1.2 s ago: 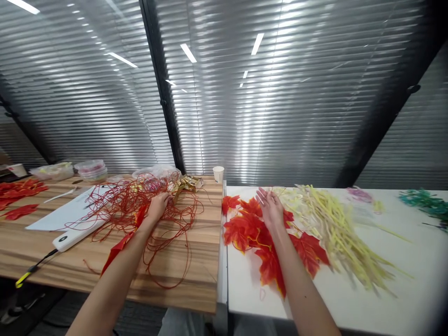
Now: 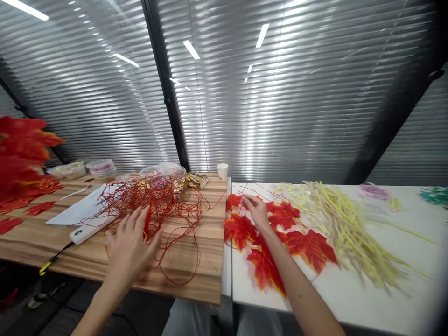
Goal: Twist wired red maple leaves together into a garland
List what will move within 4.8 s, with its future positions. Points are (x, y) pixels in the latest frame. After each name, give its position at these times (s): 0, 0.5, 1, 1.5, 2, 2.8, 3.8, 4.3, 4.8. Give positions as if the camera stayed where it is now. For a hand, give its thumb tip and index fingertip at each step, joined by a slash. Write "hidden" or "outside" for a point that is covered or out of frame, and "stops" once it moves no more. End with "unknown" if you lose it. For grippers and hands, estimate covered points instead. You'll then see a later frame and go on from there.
red maple leaf garland on wire: (274, 239) (274, 239) (275, 237) (274, 237) (275, 237) (274, 235) (268, 236) (266, 235) hidden
red maple leaf sprig: hidden hidden hidden hidden (137, 184) (220, 182) (219, 192) (229, 200) (235, 210)
red maple leaf sprig with yellow stem: (145, 231) (152, 229) (175, 217) (162, 217) stops
right hand: (244, 198)/(242, 196) (241, 200)/(239, 198) (242, 200)/(239, 198) (241, 200)/(238, 199) (239, 201)/(237, 200) (241, 200)/(238, 198) (237, 201)/(235, 201) (236, 201)/(233, 200) unknown

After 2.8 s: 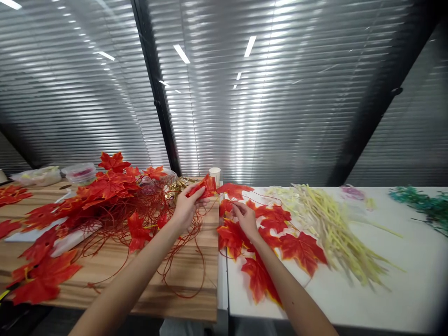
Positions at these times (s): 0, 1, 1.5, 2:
red maple leaf sprig: (214, 188) (213, 198) (222, 206) (229, 217)
left hand: (205, 190)/(202, 184) (203, 206)/(208, 204) (211, 213)/(212, 209) (222, 221)/(220, 209)

